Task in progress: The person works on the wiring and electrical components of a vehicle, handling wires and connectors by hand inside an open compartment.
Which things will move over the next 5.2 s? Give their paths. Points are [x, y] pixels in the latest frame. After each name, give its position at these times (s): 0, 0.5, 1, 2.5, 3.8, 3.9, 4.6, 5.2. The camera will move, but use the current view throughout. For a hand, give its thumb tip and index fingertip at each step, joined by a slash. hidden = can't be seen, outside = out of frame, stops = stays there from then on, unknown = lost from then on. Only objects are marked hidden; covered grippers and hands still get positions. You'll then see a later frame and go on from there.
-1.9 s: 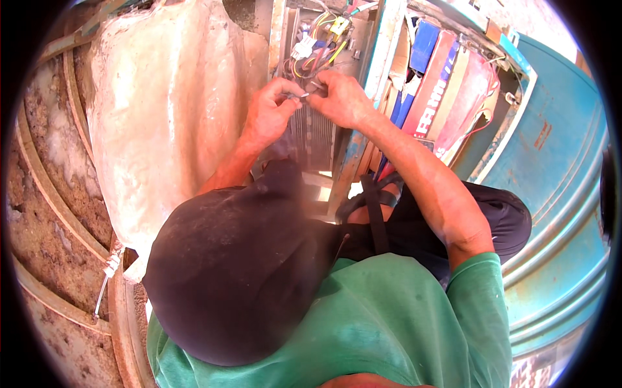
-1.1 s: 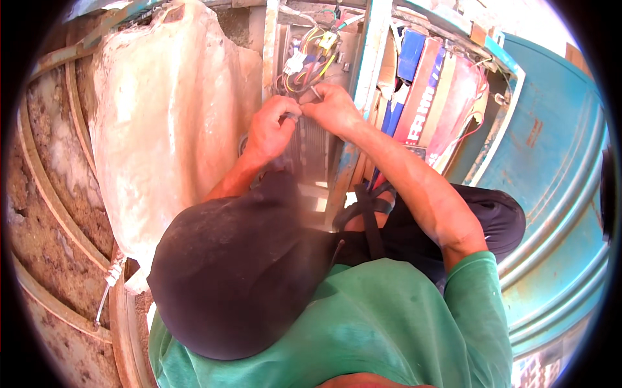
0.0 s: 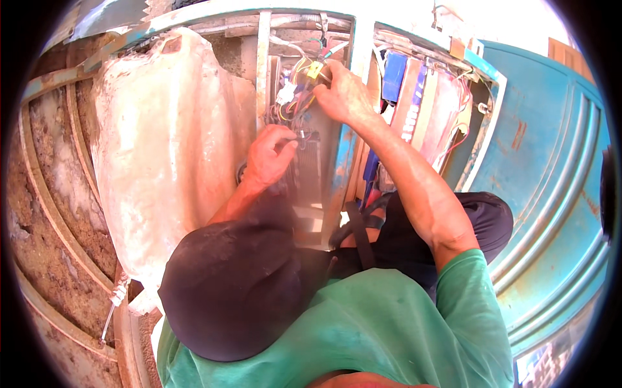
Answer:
left hand: [294, 143]/[293, 135] [292, 142]/[292, 135] [291, 143]/[291, 136] [283, 140]/[283, 134] stops
right hand: [325, 85]/[329, 78] [324, 80]/[326, 55] [323, 81]/[327, 64] [315, 80]/[318, 64] [465, 75]/[459, 69] [466, 74]/[461, 70] [464, 81]/[463, 76] [457, 85]/[455, 81]

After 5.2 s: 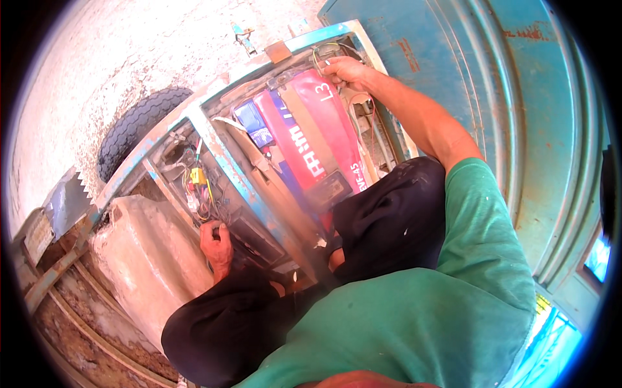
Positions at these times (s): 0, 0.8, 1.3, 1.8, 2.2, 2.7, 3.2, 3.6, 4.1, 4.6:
thin dark cable with connector end: [330, 52] [344, 47] [346, 44] [347, 43] [351, 39] [347, 39] [343, 44] stops
right hand: [319, 72]/[316, 69] [356, 63]/[357, 58] [357, 59]/[358, 55] [357, 56]/[360, 53] [363, 51]/[369, 52] [357, 46]/[362, 43] [335, 107]/[341, 96] [332, 117]/[333, 102] [328, 128]/[332, 105] [369, 155]/[370, 150]

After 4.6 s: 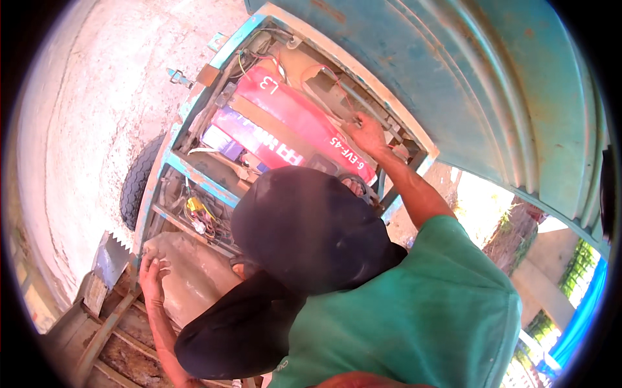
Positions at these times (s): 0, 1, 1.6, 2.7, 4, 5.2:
left hand: [155, 259]/[157, 249] [166, 245]/[165, 235] [166, 240]/[164, 230] [172, 236]/[170, 226] [173, 234]/[169, 224] [177, 238]/[174, 229]
right hand: [349, 123]/[352, 116] [400, 153]/[397, 151] [391, 138]/[389, 137] [385, 159]/[388, 153] [332, 141]/[336, 135] [264, 173]/[251, 155]

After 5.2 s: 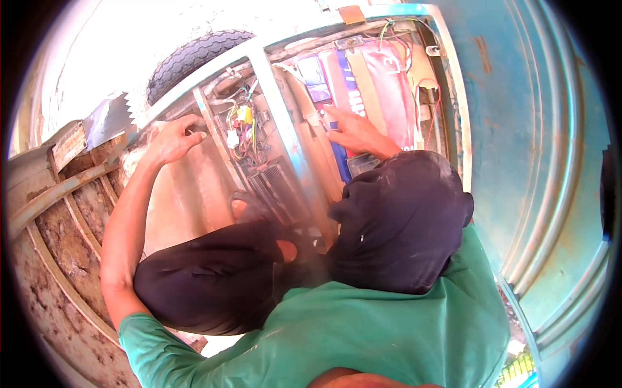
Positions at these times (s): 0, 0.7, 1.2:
left hand: [201, 137]/[202, 127] [211, 129]/[210, 120] [211, 127]/[209, 114]
right hand: [329, 132]/[326, 108] [322, 142]/[322, 113] [340, 124]/[339, 110]

